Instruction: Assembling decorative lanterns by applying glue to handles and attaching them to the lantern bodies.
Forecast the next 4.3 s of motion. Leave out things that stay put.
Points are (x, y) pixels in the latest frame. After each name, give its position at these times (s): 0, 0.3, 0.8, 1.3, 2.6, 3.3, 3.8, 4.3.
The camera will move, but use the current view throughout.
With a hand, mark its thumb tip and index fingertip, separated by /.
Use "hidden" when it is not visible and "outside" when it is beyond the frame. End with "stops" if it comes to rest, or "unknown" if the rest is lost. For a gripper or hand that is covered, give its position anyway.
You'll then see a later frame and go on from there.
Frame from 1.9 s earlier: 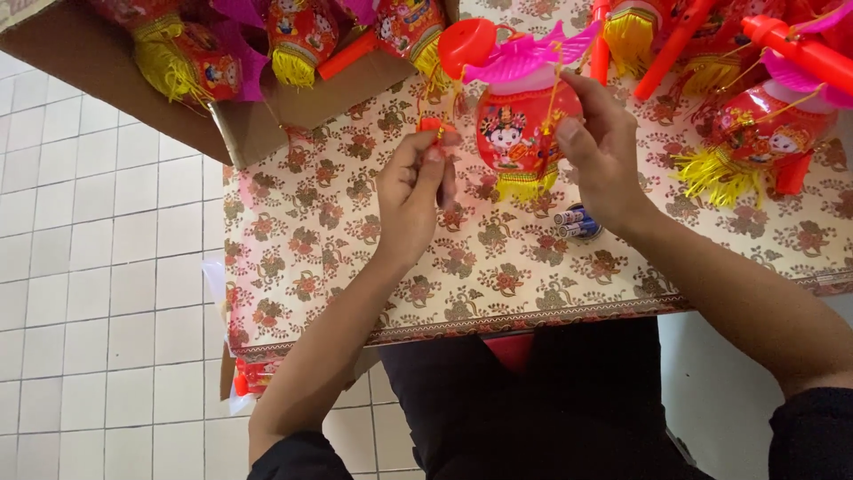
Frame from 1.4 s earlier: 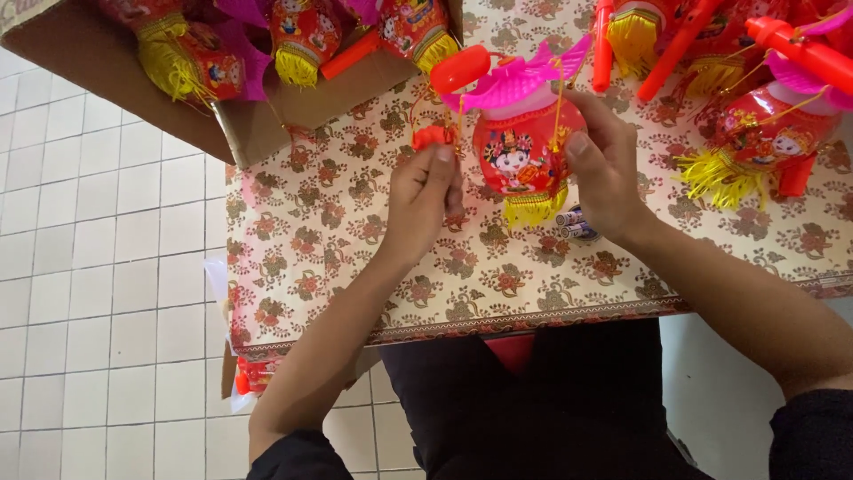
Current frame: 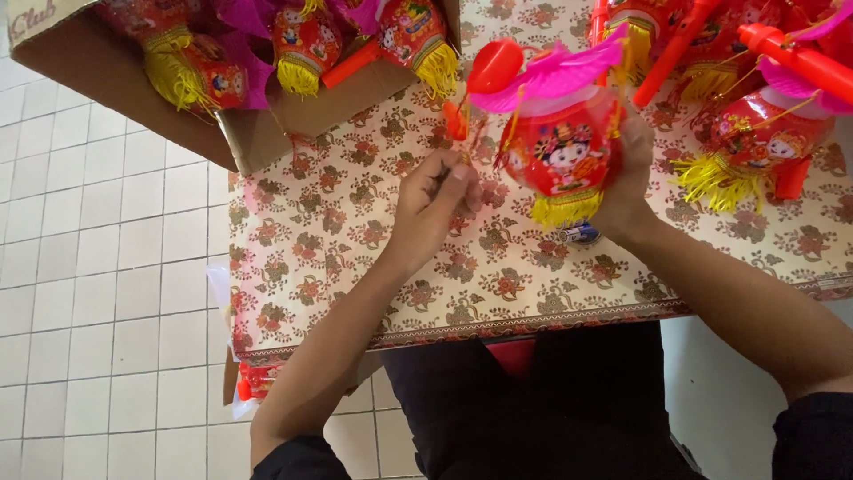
red lantern with pink roof and yellow fringe: (562, 140) (568, 131) (581, 145) (568, 133) (541, 118) (539, 126) (488, 151) (432, 116)
red plastic lantern handle: (456, 123) (459, 117) (463, 123) (442, 165) (427, 154) (420, 160) (422, 164) (377, 158)
left hand: (462, 167)/(474, 183) (456, 163)/(472, 193) (450, 158)/(445, 159) (449, 159)/(460, 159) (411, 151)/(451, 155) (423, 160)/(438, 145) (489, 202)/(441, 160) (405, 160)/(389, 116)
right hand: (638, 124)/(584, 107) (652, 119)/(592, 91) (660, 109)/(598, 90) (634, 109)/(580, 88) (596, 106)/(580, 74) (591, 113)/(573, 81) (515, 188)/(514, 105) (500, 189)/(500, 185)

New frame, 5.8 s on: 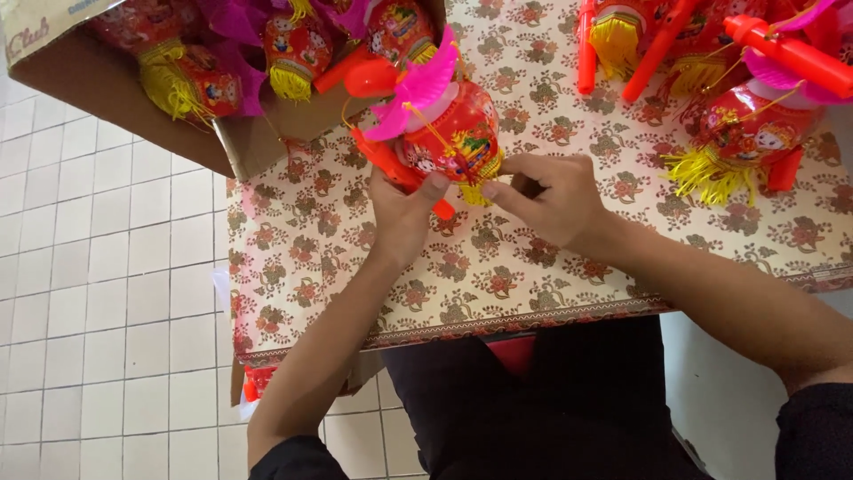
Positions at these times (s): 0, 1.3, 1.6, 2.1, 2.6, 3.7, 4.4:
red lantern with pink roof and yellow fringe: (448, 131) (421, 125) (458, 150) (464, 151) (451, 146) (427, 130) (447, 169)
red plastic lantern handle: (400, 171) (377, 168) (398, 167) (400, 169) (394, 171) (375, 168) (366, 153)
left hand: (442, 182)/(415, 137) (386, 164)/(389, 128) (465, 203)/(429, 132) (449, 195)/(422, 152) (420, 191)/(407, 148) (389, 173)/(378, 147) (404, 187)/(397, 129)
right hand: (487, 182)/(496, 174) (487, 202)/(501, 211) (509, 196)/(530, 103) (508, 165)/(500, 122) (482, 201)/(485, 212) (482, 219)/(504, 221) (494, 220)/(502, 213)

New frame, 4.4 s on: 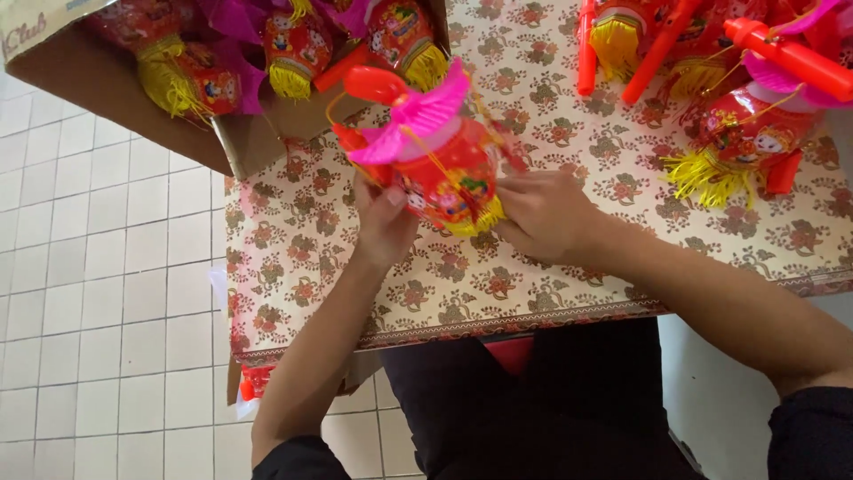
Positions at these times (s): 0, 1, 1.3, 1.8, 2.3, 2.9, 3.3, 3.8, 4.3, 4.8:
red lantern with pink roof and yellow fringe: (444, 167) (444, 198) (420, 218) (418, 201) (483, 149) (494, 146) (496, 142) (502, 121) (494, 134) (524, 100)
red plastic lantern handle: (363, 151) (365, 151) (361, 142) (338, 138) (395, 169) (392, 163) (379, 161) (390, 149) (431, 135) (451, 111)
left hand: (401, 185)/(394, 126) (399, 201)/(398, 135) (364, 192)/(369, 120) (379, 203)/(383, 134) (376, 186)/(430, 145) (412, 170)/(370, 115) (382, 189)/(402, 164) (410, 167)/(375, 110) (442, 169)/(423, 124) (473, 144)/(425, 90)
right hand: (491, 219)/(499, 212) (525, 195)/(524, 203) (520, 193)/(521, 162) (507, 183)/(518, 201) (486, 203)/(505, 118) (491, 184)/(539, 123) (496, 182)/(545, 120) (498, 180)/(544, 93) (527, 137)/(539, 100) (539, 120)/(559, 44)

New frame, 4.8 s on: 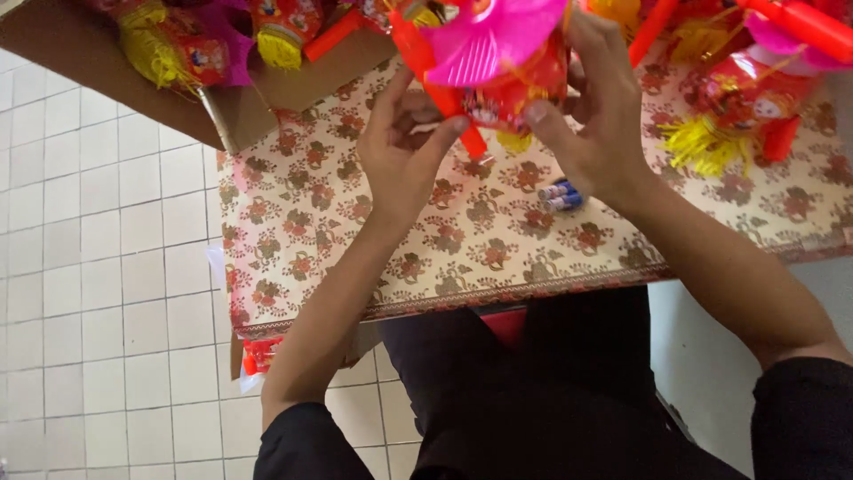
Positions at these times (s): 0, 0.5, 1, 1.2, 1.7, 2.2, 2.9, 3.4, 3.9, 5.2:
red lantern with pink roof and yellow fringe: (513, 73) outside outside outside outside outside outside outside outside hidden
red plastic lantern handle: (440, 87) outside outside outside hidden hidden hidden hidden hidden hidden
red lantern with pink roof and yellow fringe: (381, 15) (381, 15) (381, 15) (381, 15) (381, 15) (381, 15) (381, 15) (381, 15) (381, 15) (518, 0)
red plastic lantern handle: (333, 36) (333, 36) (333, 36) (333, 36) (333, 36) (333, 36) (333, 36) (333, 36) (333, 36) (391, 30)
left hand: (463, 121)/(412, 65) outside outside outside outside outside outside (743, 33)/(765, 5) (516, 8)/(508, 7) (448, 56)/(450, 32)

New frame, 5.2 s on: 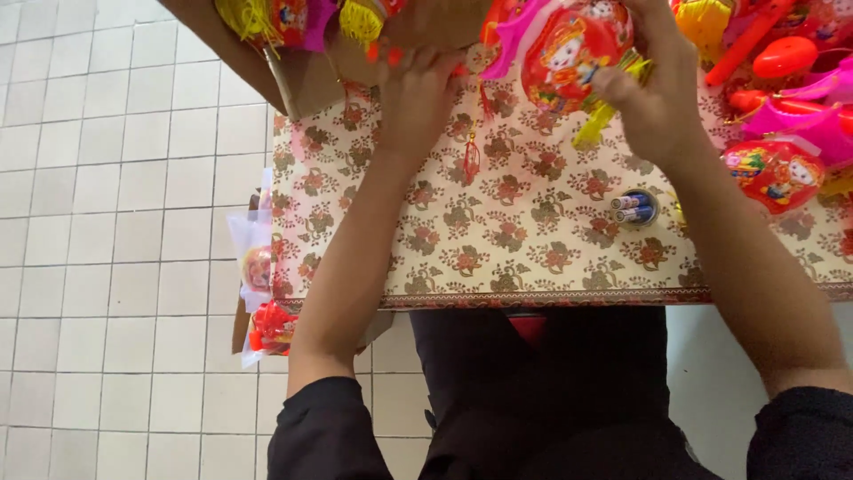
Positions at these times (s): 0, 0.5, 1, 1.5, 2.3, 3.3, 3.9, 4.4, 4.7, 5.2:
red lantern with pink roof and yellow fringe: (573, 53) (523, 92) (521, 97) (528, 72) stops
red plastic lantern handle: (407, 59) (446, 147) (444, 158) (455, 185) (500, 191) (489, 186) (489, 184) (501, 189) (495, 191) (495, 185)
left hand: (460, 81)/(464, 57) (455, 150)/(450, 138) (458, 167)/(438, 150) (479, 189)/(465, 167) (504, 207)/(494, 184) (510, 185)/(484, 170) (510, 192)/(478, 171) (494, 190)/(481, 172) (504, 217)/(478, 170) (496, 199)/(476, 172)
right hand: (603, 69)/outside (522, 137)/(521, 59) (525, 139)/(525, 71) (470, 179)/(476, 153) (509, 190)/(506, 177) (512, 189)/(515, 165) (506, 186)/(504, 163) (507, 188)/(504, 164) (505, 183)/(505, 163) (506, 178)/(506, 156)

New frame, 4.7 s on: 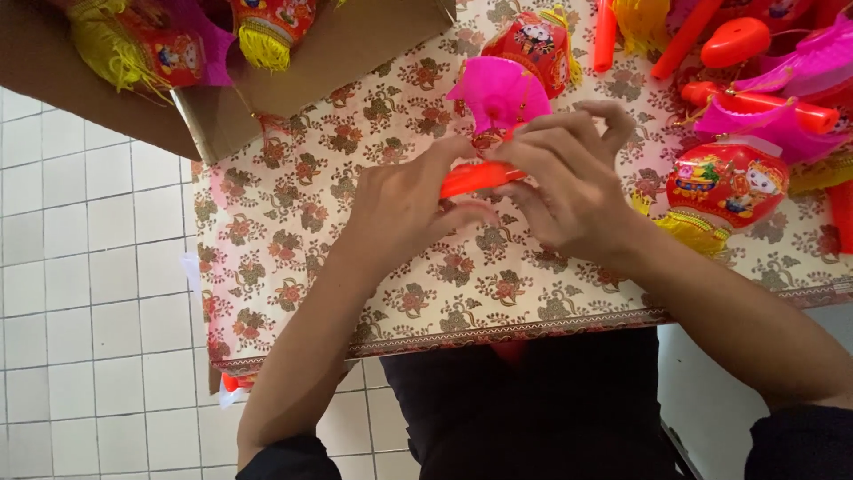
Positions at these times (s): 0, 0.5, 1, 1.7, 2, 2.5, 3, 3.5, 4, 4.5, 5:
red plastic lantern handle: (467, 180) (465, 174) (449, 154) (472, 195) (481, 200) (493, 199) (497, 198) (501, 200) (495, 201) (496, 212) (495, 210)
small red handle cap: (514, 171) (515, 167) (525, 156) (506, 209) (499, 228) (499, 228) (499, 228) (499, 228) (499, 228) hidden hidden
blue and white battery: (576, 221) (576, 221) (576, 221) (576, 221) (576, 221) (578, 220) (570, 210) (553, 157) (530, 226) (514, 228) (508, 221)
left hand: (491, 210)/(467, 161) (481, 191)/(465, 163) (448, 177)/(460, 149) (476, 208)/(479, 168) (484, 211)/(486, 174) (500, 215)/(498, 179) (505, 216)/(499, 182) (508, 217)/(502, 183) (506, 216)/(504, 182) (506, 215)/(507, 188) (507, 209)/(504, 185)
right hand: (493, 175)/(495, 154) (495, 170)/(496, 148) (506, 158)/(510, 138) (475, 231)/(484, 200) (560, 148)/(554, 151) (579, 258)/(553, 216) (567, 227)/(567, 212) (534, 171)/(559, 155) (506, 244)/(554, 238) (508, 235)/(518, 236) (493, 235)/(517, 228)

